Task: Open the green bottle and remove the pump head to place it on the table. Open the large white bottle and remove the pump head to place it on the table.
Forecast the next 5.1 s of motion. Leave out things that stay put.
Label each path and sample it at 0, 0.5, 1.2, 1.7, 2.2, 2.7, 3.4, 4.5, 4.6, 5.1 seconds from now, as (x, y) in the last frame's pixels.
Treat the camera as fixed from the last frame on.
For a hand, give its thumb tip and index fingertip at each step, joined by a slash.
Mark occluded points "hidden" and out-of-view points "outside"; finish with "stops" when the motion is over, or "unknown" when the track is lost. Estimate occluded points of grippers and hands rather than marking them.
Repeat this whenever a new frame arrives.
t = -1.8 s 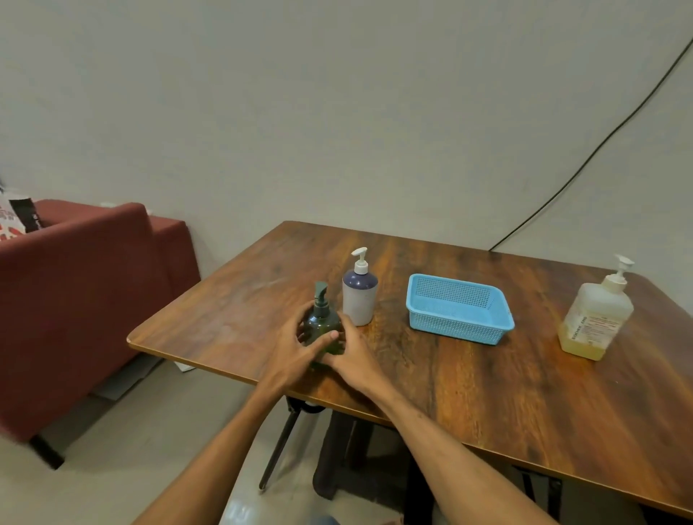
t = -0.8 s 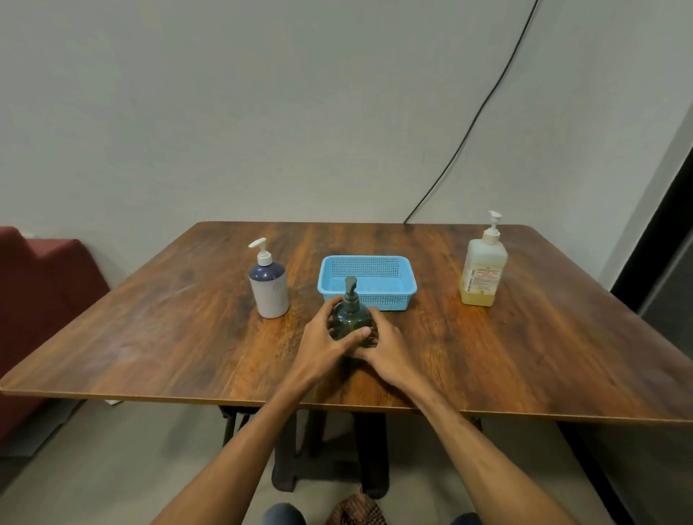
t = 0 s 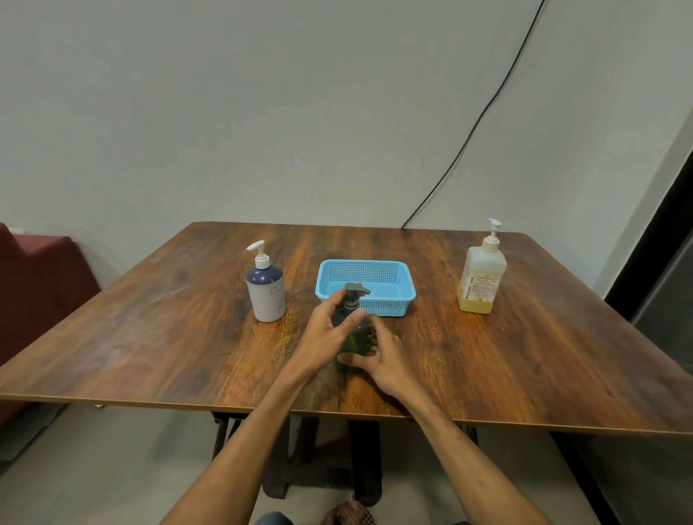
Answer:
green pump head with yellow tube: (352, 301) (353, 299) (351, 300) (352, 300) (351, 295) (337, 262) (277, 329) (277, 354) stops
left hand: (363, 311)/(362, 290) (350, 310)/(351, 286) (364, 308)/(352, 292) (359, 310)/(352, 290) (360, 305)/(349, 287) (350, 267)/(333, 252) (292, 336)/(279, 316) (306, 361)/(270, 330) (308, 354)/(273, 321) (458, 282)/(442, 253)
right hand: (336, 354)/(353, 311) (335, 355)/(352, 313) (335, 356)/(353, 312) (334, 354)/(354, 311) (333, 354)/(354, 311) (333, 356)/(352, 314) (333, 359)/(355, 313) (342, 362)/(377, 308) (355, 353)/(386, 304) (458, 288)/(480, 265)

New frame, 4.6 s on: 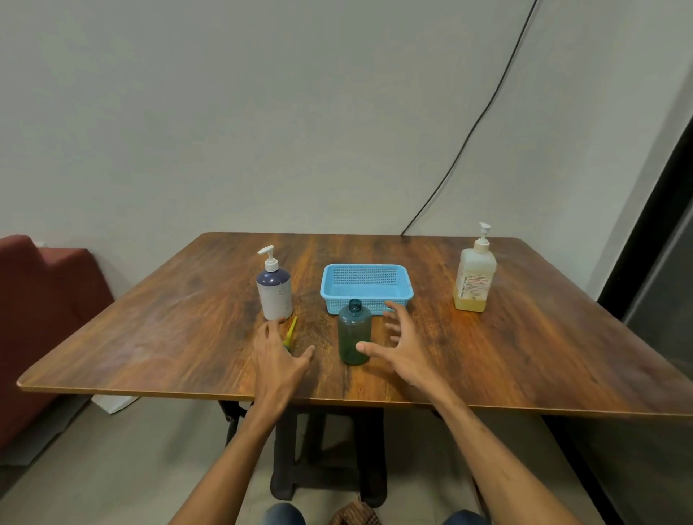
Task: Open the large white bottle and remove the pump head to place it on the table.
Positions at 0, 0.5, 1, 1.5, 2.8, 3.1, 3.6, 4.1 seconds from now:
large white bottle: (474, 279) (474, 279) (477, 277) (475, 282) (459, 322) stops
white pump head with tube: (482, 241) (482, 241) (482, 241) (482, 244) (467, 276) stops
left hand: (316, 346)/(283, 317) (449, 277)/(435, 252) (483, 266)/(458, 240) (482, 272)/(469, 246) (468, 312)/(447, 279) stops
right hand: (358, 344)/(386, 300) (451, 284)/(470, 262) (469, 287)/(495, 254) (469, 290)/(485, 258) (453, 283)/(462, 276) (452, 287)/(465, 270) (449, 283)/(466, 274) (449, 281)/(466, 278)

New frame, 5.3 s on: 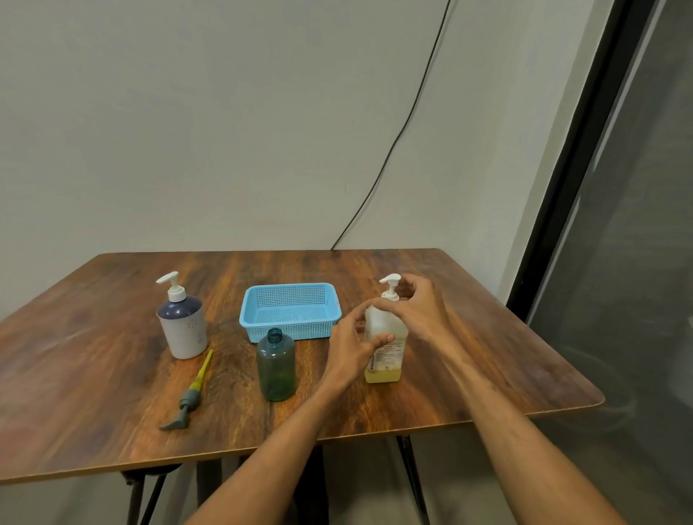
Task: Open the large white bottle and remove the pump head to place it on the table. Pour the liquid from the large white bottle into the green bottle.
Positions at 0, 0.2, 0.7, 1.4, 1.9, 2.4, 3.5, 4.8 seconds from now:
green translucent bottle: (276, 367) (276, 367) (276, 367) (276, 367) (276, 367) (276, 367) (277, 360) (285, 339)
large white bottle: (384, 343) (385, 342) (386, 342) (386, 342) (386, 342) (387, 342) (384, 342) (339, 315)
white pump head with tube: (390, 296) (389, 294) (407, 255) (438, 284) (422, 356) (418, 365) hidden (398, 399)
left hand: (393, 333)/(372, 300) (393, 334)/(370, 299) (393, 334)/(370, 300) (392, 334)/(368, 299) (393, 335)/(369, 300) (392, 335)/(369, 300) (310, 368)/(252, 338) (302, 357)/(276, 314)
right hand: (376, 303)/(384, 286) (378, 301)/(387, 292) (402, 262)/(406, 247) (429, 281)/(438, 277) (413, 354)/(423, 356) (404, 370)/(417, 351) (359, 364)/(388, 320) (345, 355)/(344, 300)

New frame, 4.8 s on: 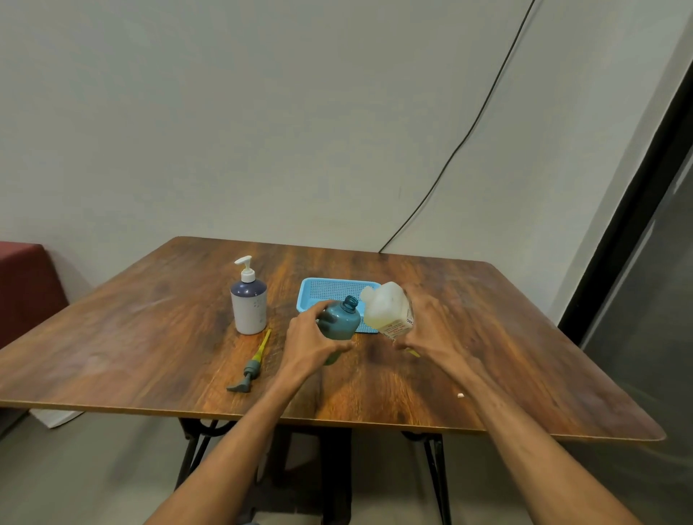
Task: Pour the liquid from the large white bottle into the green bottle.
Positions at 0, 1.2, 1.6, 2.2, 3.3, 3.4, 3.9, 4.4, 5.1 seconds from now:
right hand: (394, 348)/(397, 297) (403, 330)/(401, 293) (403, 330)/(400, 291) (403, 328)/(401, 288) stops

